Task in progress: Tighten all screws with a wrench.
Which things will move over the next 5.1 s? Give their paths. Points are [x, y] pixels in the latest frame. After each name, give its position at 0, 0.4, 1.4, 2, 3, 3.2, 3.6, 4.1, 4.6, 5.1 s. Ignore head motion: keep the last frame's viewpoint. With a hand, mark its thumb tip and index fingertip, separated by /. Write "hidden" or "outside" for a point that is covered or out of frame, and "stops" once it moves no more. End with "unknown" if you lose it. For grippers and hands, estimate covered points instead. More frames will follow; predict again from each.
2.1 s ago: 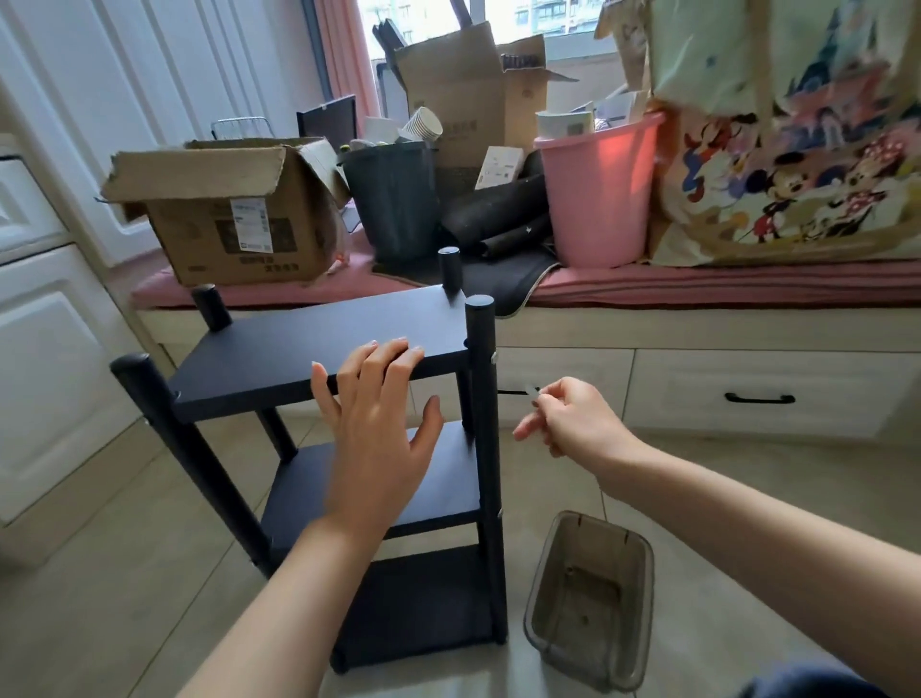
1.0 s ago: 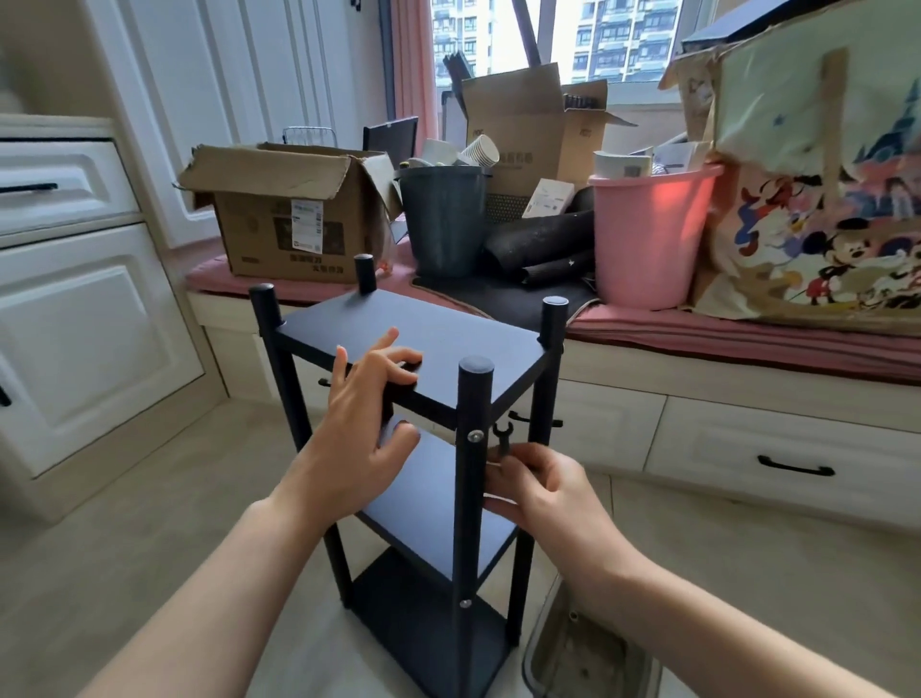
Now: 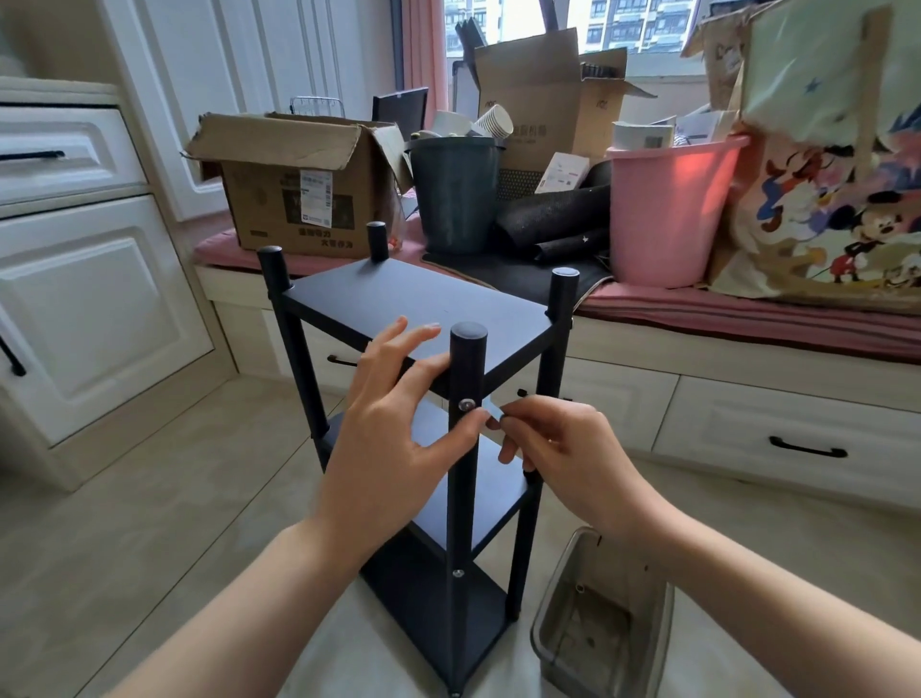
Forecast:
black three-tier shelf rack: [446, 496] [451, 494] [430, 461] [424, 441] [398, 461] [398, 459] [403, 468] [386, 462] [374, 452] [372, 452]
small silver wrench: [492, 412] [495, 407] [465, 360] [437, 342] [406, 352] [408, 344] [403, 337] [367, 312] [358, 301] [358, 301]
left hand: [487, 406]/[464, 361] [483, 407]/[428, 328] [431, 314]/[416, 280] [396, 288]/[384, 259] [388, 306]/[372, 307] [379, 305]/[369, 306] [363, 284]/[362, 293] [328, 258]/[335, 256] [333, 265]/[324, 256] [310, 265]/[321, 246]
right hand: [506, 422]/[490, 428] [508, 417]/[494, 428] [473, 380]/[462, 389] [445, 352]/[430, 368] [412, 353]/[398, 364] [418, 348]/[404, 358] [415, 350]/[401, 358] [380, 323]/[365, 337] [371, 311]/[357, 315] [369, 311]/[356, 310]

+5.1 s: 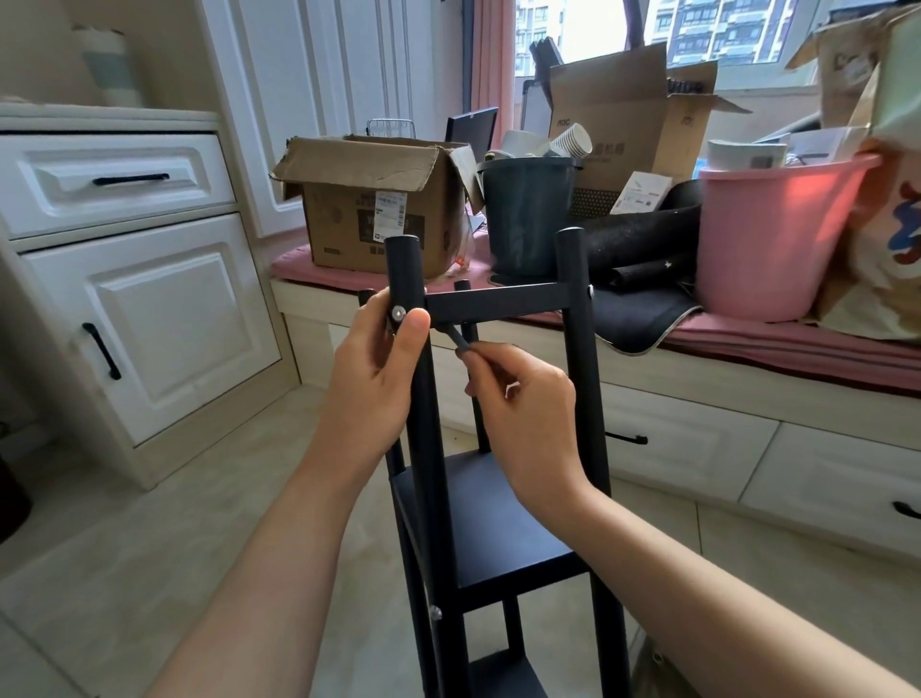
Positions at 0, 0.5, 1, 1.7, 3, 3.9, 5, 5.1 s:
small silver wrench: [459, 341] [439, 346] [435, 342] [447, 354] [439, 338] [451, 343] [443, 336] [443, 336]
right hand: [471, 353]/[456, 350] [438, 361]/[430, 359] [439, 358]/[424, 363] [449, 376]/[437, 381] [439, 351]/[433, 349] [458, 361]/[446, 365] [447, 349]/[437, 355] [448, 352]/[439, 355]

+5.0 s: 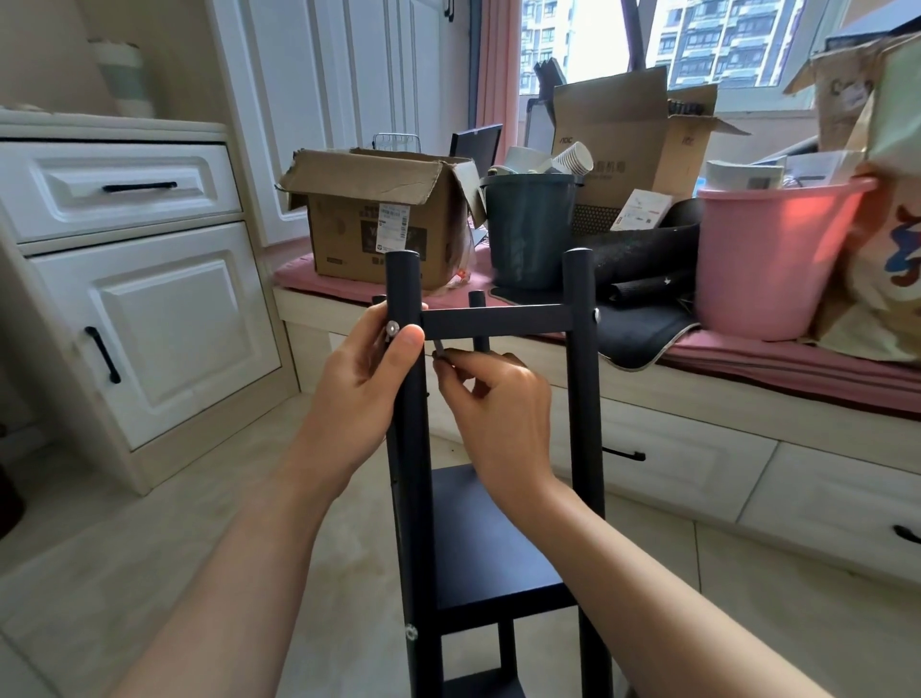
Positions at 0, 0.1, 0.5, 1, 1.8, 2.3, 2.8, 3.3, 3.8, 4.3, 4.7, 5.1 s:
black three-tier shelf rack: [482, 540] [481, 538] [471, 543] [472, 542] [501, 562] [497, 546] [445, 551] [424, 545] [435, 546] [464, 536] [464, 537] [453, 536]
small silver wrench: [439, 348] [438, 348] [429, 346] [430, 344] [672, 359] [625, 388] [565, 403] [500, 387] [496, 393] [518, 379] [476, 379] [451, 358]
left hand: [416, 324]/[432, 302] [416, 325]/[431, 304] [417, 326]/[432, 304] [415, 325]/[432, 300] [453, 379]/[430, 344] [423, 363]/[418, 341] [376, 340]/[369, 324] [400, 330]/[395, 318] [459, 345]/[446, 340] [457, 347]/[458, 358] [440, 346]/[446, 363] [423, 347]/[435, 362]
right hand: [442, 362]/[432, 368] [443, 364]/[434, 368] [425, 356]/[419, 359] [429, 353]/[422, 363] [665, 375]/[647, 396] [619, 405]/[601, 419] [559, 415]/[527, 433] [496, 400]/[468, 420] [493, 410]/[472, 423] [519, 394]/[502, 404] [479, 400]/[462, 401] [462, 383]/[447, 381]

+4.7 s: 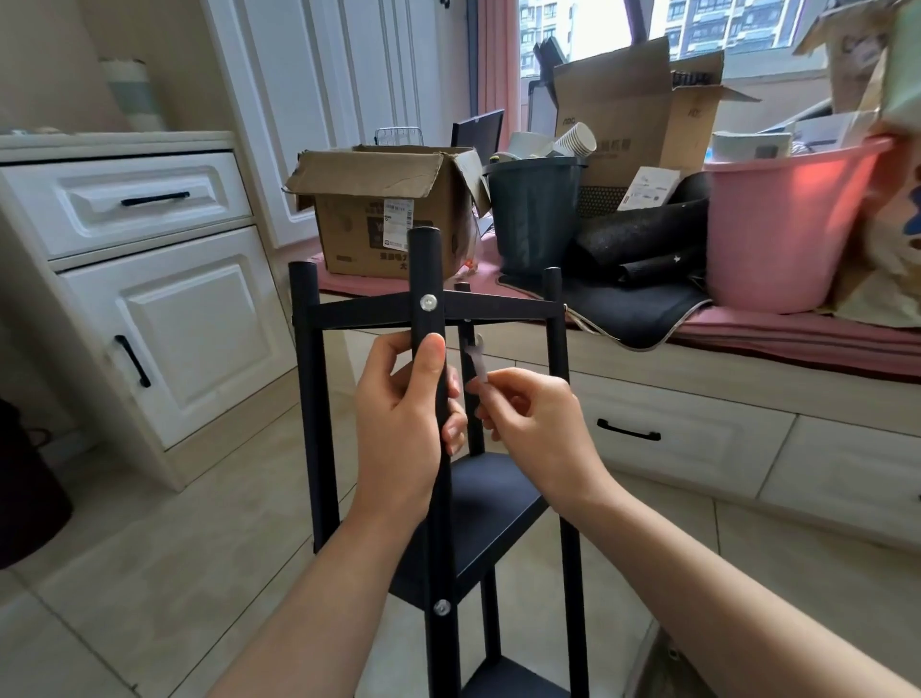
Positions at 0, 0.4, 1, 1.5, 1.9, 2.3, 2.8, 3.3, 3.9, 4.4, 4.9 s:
black three-tier shelf rack: [468, 511] [458, 511] [460, 505] [455, 508] [448, 507] [447, 506] [440, 509] [433, 509] [436, 507] [440, 502] [454, 509]
small silver wrench: [478, 364] [453, 346] [453, 331] [442, 333] [423, 330] [416, 332] [429, 340] [426, 334] [411, 328] [416, 328] [437, 341]
left hand: [437, 334]/[445, 350] [421, 335]/[435, 349] [428, 335]/[440, 341] [422, 335]/[439, 339] [405, 335]/[421, 346] [398, 332]/[414, 348] [387, 328]/[406, 365] [383, 332]/[408, 370] [380, 334]/[405, 354] [387, 330]/[413, 351] [396, 329]/[416, 348]
right hand: [481, 384]/[466, 387] [464, 369]/[450, 367] [461, 347]/[451, 342] [443, 343]/[437, 351] [421, 342]/[411, 355] [417, 347]/[410, 376] [443, 358]/[436, 369] [434, 348]/[424, 355] [407, 336]/[401, 331] [413, 337]/[406, 351] [443, 359]/[436, 363]

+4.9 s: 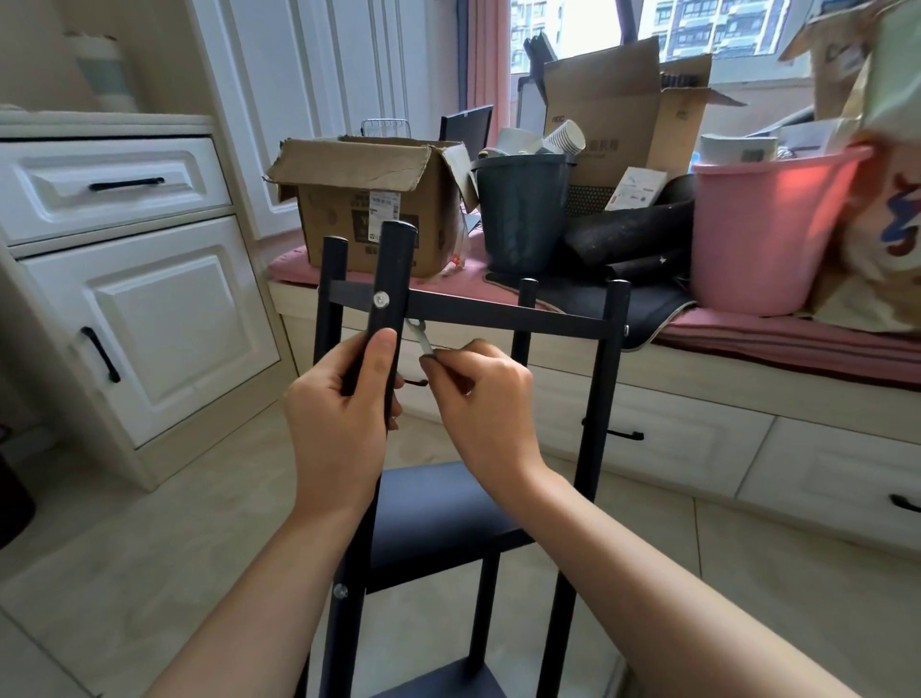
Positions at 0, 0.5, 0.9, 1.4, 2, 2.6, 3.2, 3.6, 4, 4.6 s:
black three-tier shelf rack: [439, 515] [444, 516] [440, 518] [431, 518] [421, 510] [432, 512] [445, 524] [439, 518] [460, 511] [468, 507]
small silver wrench: [423, 340] [438, 333] [436, 331] [418, 330] [432, 348] [445, 366] [607, 388] [595, 382] [597, 372] [583, 380]
left hand: [380, 326]/[401, 347] [390, 329]/[411, 343] [388, 330]/[407, 338] [381, 332]/[403, 343] [365, 329]/[393, 358] [379, 334]/[382, 355] [378, 351]/[370, 353] [361, 348]/[356, 355] [353, 358]/[356, 361] [346, 367]/[334, 353]
right hand: [429, 359]/[421, 362] [447, 351]/[439, 365] [447, 343]/[444, 374] [424, 342]/[411, 351] [392, 323]/[375, 331] [455, 387]/[442, 385] [602, 408]/[599, 407] [589, 401]/[584, 401] [590, 391]/[592, 389] [583, 400]/[581, 395]

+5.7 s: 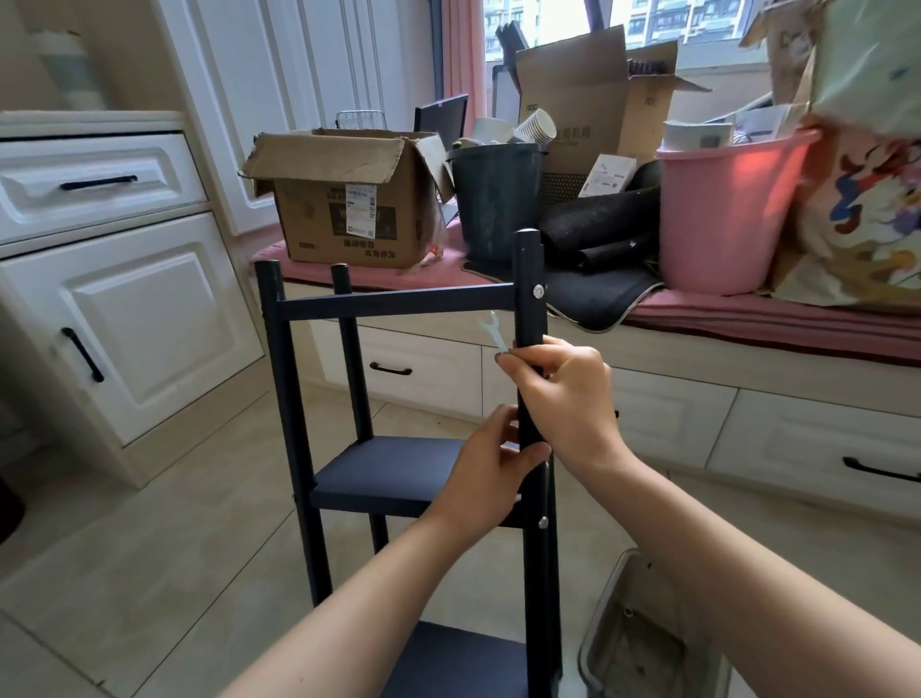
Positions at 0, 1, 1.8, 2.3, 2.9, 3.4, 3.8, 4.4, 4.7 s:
black three-tier shelf rack: [417, 475] [455, 475] [464, 476] [455, 472] [448, 472] [453, 472] [462, 476] stops
small silver wrench: [498, 338] [474, 320] [472, 313] [454, 300] [447, 300] [442, 301] [454, 301] [473, 301] [475, 304]
left hand: [546, 436]/[541, 425] [426, 376]/[432, 397] [414, 360]/[427, 394] [399, 363]/[414, 391] [396, 366]/[412, 397] [403, 370]/[416, 402] [417, 371]/[429, 402] stops
right hand: [502, 356]/[495, 358] [473, 340]/[465, 336] [473, 333]/[462, 332] [461, 318]/[448, 316] [449, 317]/[438, 316] [433, 318]/[426, 317] [439, 310]/[429, 313] [473, 319]/[455, 325] [479, 322]/[463, 319]

